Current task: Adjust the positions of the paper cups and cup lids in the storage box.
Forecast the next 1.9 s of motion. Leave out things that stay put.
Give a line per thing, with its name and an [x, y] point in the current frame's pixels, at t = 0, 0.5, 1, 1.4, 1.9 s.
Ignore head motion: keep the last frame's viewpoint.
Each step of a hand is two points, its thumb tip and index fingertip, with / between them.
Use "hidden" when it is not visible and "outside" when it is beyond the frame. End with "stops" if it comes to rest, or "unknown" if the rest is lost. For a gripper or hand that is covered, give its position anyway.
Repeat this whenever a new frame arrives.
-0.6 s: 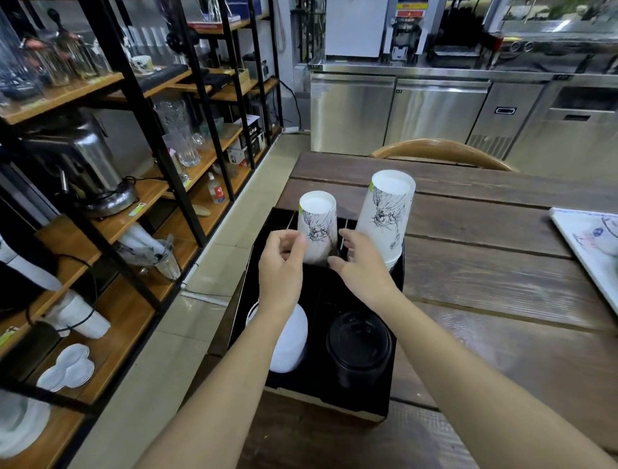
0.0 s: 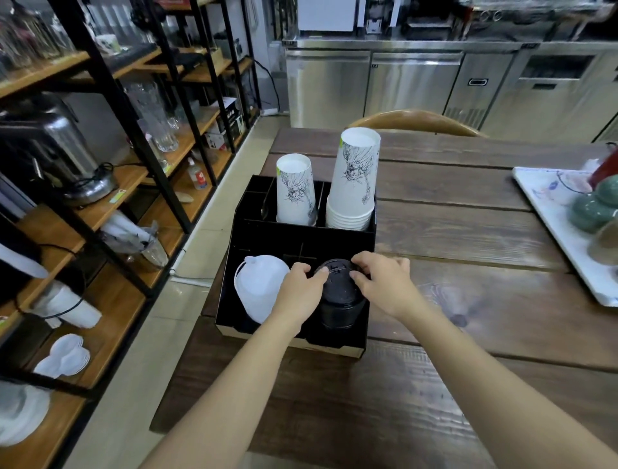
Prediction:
left hand: [323, 264]/[309, 260] [331, 281]/[327, 275] [252, 263]/[237, 257] [252, 282]/[238, 275] [254, 281]/[249, 275]
right hand: [352, 268]/[351, 256] [358, 269]/[353, 266] [321, 244]/[319, 241] [276, 266]/[276, 253] [275, 269]/[276, 255]

